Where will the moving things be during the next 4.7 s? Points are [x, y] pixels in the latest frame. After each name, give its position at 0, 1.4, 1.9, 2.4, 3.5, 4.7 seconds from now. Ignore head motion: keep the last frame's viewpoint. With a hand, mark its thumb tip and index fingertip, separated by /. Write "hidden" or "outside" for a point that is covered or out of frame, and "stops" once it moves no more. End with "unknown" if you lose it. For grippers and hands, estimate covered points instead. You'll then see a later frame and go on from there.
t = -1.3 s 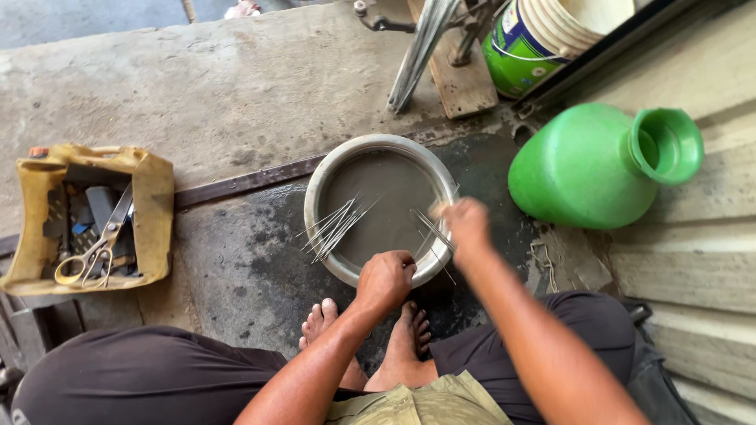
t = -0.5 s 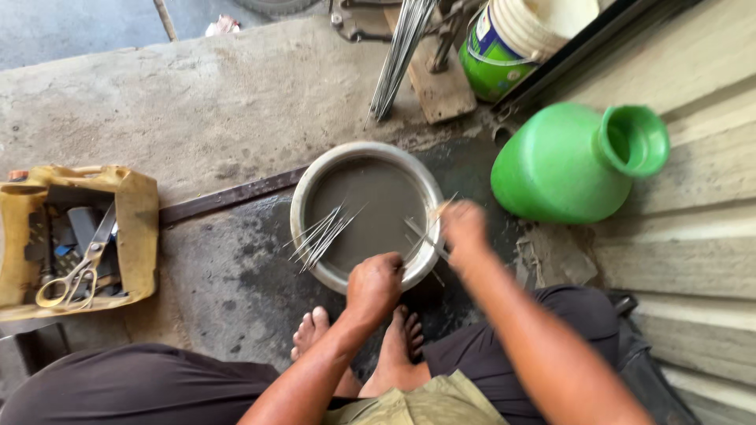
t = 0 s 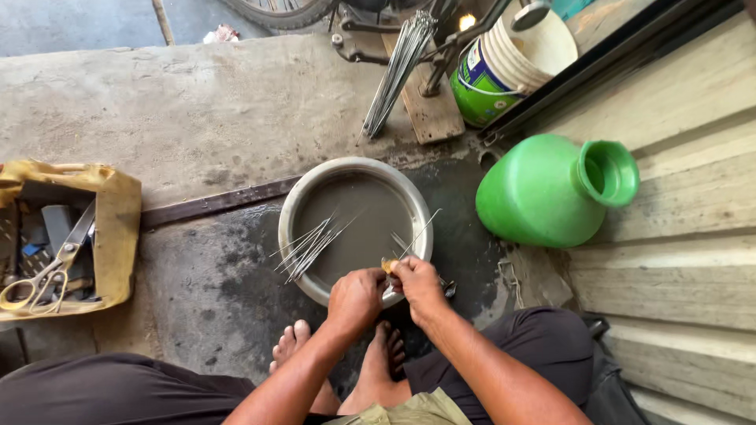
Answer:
small yellow-brown sandpaper piece: [389, 266] [425, 221] [396, 252] [380, 269] [365, 284] [355, 278]
thin metal bicycle spoke: [412, 242] [403, 257] [408, 249] [398, 245] [372, 291] [361, 281]
left hand: [384, 287]/[383, 286] [384, 291]/[379, 289] [385, 283]/[380, 281] [391, 280]/[388, 278] [345, 239]/[353, 239] [349, 240]/[347, 248]
right hand: [403, 260]/[405, 260] [424, 226]/[423, 228] [409, 249]/[411, 251] [386, 264]/[386, 268] [365, 292]/[367, 297] [360, 280]/[366, 284]

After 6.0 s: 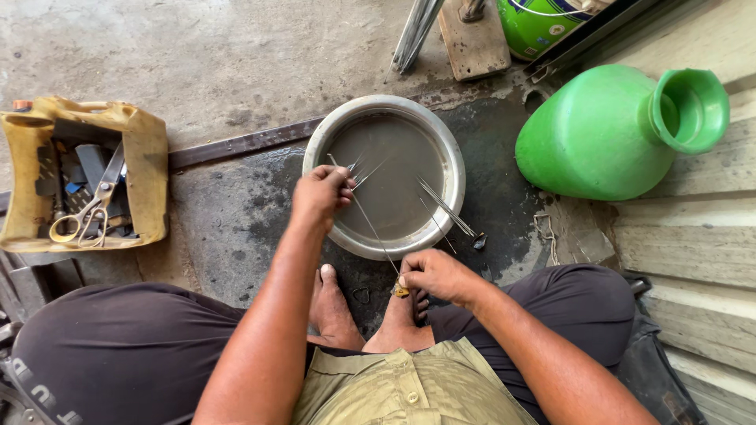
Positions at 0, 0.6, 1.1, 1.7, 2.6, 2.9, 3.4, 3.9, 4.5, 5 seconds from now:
small yellow-brown sandpaper piece: [402, 289] [386, 230] [386, 255] [431, 178] [409, 221] [394, 247] [390, 224] [385, 193] [392, 183] [495, 100]
thin metal bicycle spoke: [364, 216] [394, 245] [379, 231] [434, 187] [420, 193] [374, 201] hidden hidden hidden [423, 149]
left hand: [351, 170]/[351, 176] [380, 192]/[382, 196] [372, 179]/[370, 184] [418, 230]/[422, 241] [401, 206]/[390, 205] [354, 154]/[363, 151] [381, 175]/[376, 179] [377, 192]/[382, 189] [377, 195]/[384, 185] [369, 200]/[366, 198]
right hand: [401, 275]/[404, 281] [389, 235]/[390, 243] [390, 251]/[392, 255] [433, 177]/[430, 184] [412, 218]/[414, 222] [399, 248]/[404, 243] [401, 212]/[401, 206] [394, 184]/[383, 185] [398, 169]/[388, 173] [512, 87]/[501, 84]

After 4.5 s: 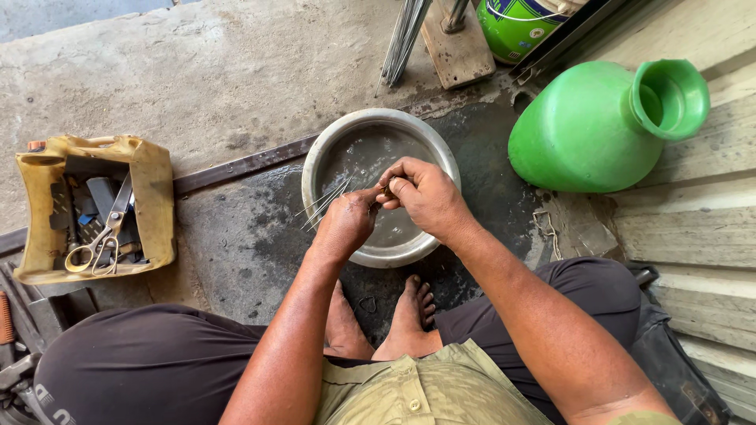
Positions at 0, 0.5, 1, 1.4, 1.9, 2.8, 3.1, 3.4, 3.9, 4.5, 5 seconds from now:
small yellow-brown sandpaper piece: [389, 192] [481, 107] hidden hidden hidden [402, 216] [403, 221] [396, 209] [405, 185] [419, 191] [419, 187]
thin metal bicycle spoke: hidden hidden hidden [441, 215] [400, 201] [372, 171] [361, 168] [361, 160] [412, 183] [426, 183] [424, 183]
left hand: [376, 204]/[382, 194] [370, 209]/[366, 208] [303, 217]/[300, 216] [327, 201]/[314, 198] [400, 243]/[395, 239] [388, 222]/[387, 229] [385, 223]/[383, 231] [372, 211]/[373, 215] [406, 227]/[409, 238] [415, 232]/[416, 244] [413, 233]/[414, 247]
right hand: [394, 178]/[384, 183] [496, 94]/[484, 92] [435, 204]/[439, 200] [437, 207]/[440, 207] [400, 215]/[401, 218] [396, 225]/[394, 214] [393, 222]/[391, 219] [402, 215]/[397, 208] [417, 185]/[413, 182] [428, 187]/[427, 185] [430, 191]/[427, 185]

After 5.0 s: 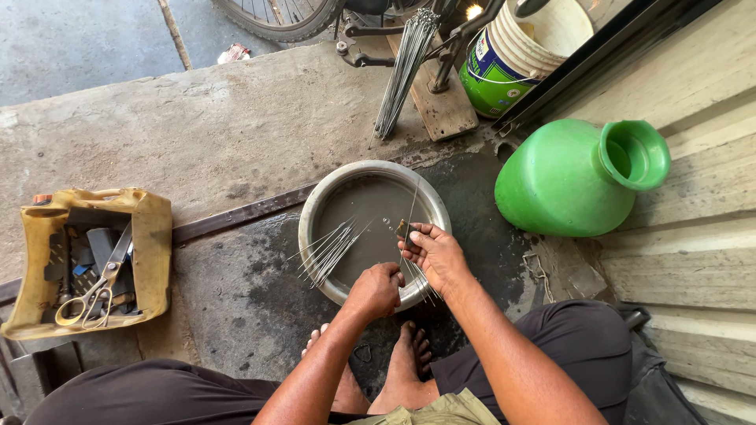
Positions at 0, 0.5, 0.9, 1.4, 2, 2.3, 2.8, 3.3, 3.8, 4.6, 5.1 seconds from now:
small yellow-brown sandpaper piece: [404, 230] [408, 239] [412, 254] [424, 232] [428, 218] [454, 201] [425, 244] [412, 260] [395, 352] [396, 341] [382, 289]
thin metal bicycle spoke: [409, 227] [413, 229] [417, 246] [427, 229] [424, 227] [432, 238] [438, 228] [427, 228] [363, 277] [358, 275] [384, 292]
left hand: [400, 274]/[401, 288] [401, 280]/[400, 292] [401, 279]/[406, 276] [406, 278]/[405, 279] [398, 273]/[398, 272] [405, 281]/[405, 283] [413, 278]/[412, 275] [410, 273]/[406, 269] [362, 236]/[354, 243] [351, 238]/[346, 245] [363, 239]/[361, 246]
right hand: [414, 233]/[412, 228] [417, 234]/[413, 235] [417, 246]/[415, 249] [431, 224]/[430, 228] [428, 224]/[428, 228] [453, 206]/[452, 207] [430, 244]/[430, 247] [415, 252]/[413, 256] [394, 326]/[397, 328] [394, 322]/[399, 325] [383, 292]/[388, 297]

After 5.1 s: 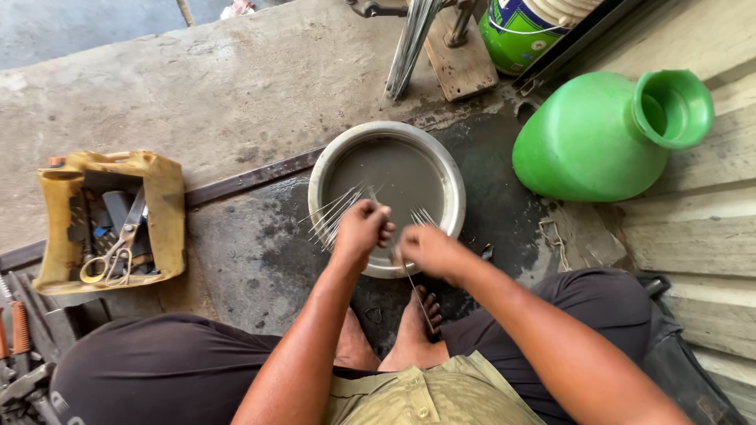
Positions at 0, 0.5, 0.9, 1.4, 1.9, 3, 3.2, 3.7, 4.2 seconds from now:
small yellow-brown sandpaper piece: [398, 256] [393, 261] [405, 292] [402, 293] [439, 223] [498, 170] [436, 226] [433, 229] [471, 192]
thin metal bicycle spoke: [400, 259] [390, 255] [388, 216] [383, 224] [461, 193] [461, 212] [469, 200] [462, 200] [462, 206]
left hand: [380, 205]/[378, 212] [376, 202]/[369, 210] [391, 221]/[394, 223] [399, 230]/[390, 236] [434, 251]/[434, 259] [426, 255]/[418, 259] [430, 248]/[417, 251] [424, 248]/[415, 251] [425, 260]/[414, 258]
right hand: [399, 259]/[404, 264] [396, 264]/[398, 266] [403, 282]/[407, 291] [402, 279]/[406, 286] [450, 214]/[447, 222] [494, 175]/[493, 178] [448, 217]/[449, 220] [448, 215]/[447, 219] [474, 194]/[474, 196]

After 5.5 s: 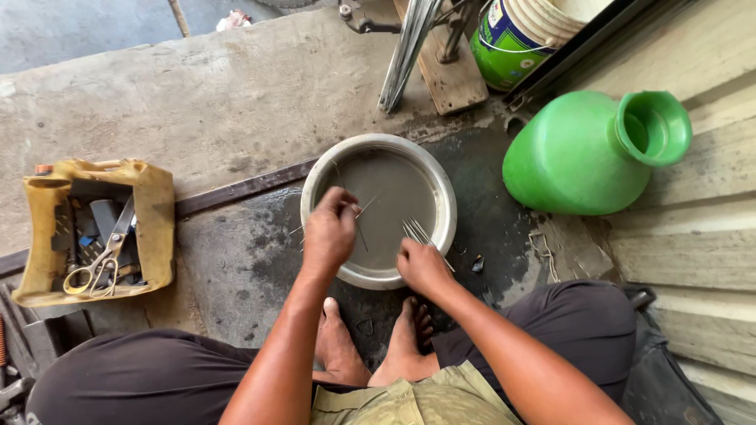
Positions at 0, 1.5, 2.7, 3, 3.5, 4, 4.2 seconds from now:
small yellow-brown sandpaper piece: hidden [459, 135] hidden hidden [401, 239] [381, 248] [393, 235]
thin metal bicycle spoke: [352, 216] [412, 189] hidden hidden hidden hidden hidden
thin metal bicycle spoke: hidden hidden [431, 221] [392, 215] [375, 199] [373, 194] [389, 197]
left hand: [351, 203]/[353, 201] [363, 233]/[373, 226] [372, 236]/[364, 235] [390, 262]/[388, 263] [373, 240]/[374, 245] [371, 234]/[368, 235] [378, 244]/[380, 253]
right hand: [396, 261]/[401, 260] [468, 139]/[458, 141] [435, 230]/[436, 233] [395, 232]/[394, 237] [404, 232]/[400, 229] [387, 245]/[390, 250] [398, 229]/[397, 227]

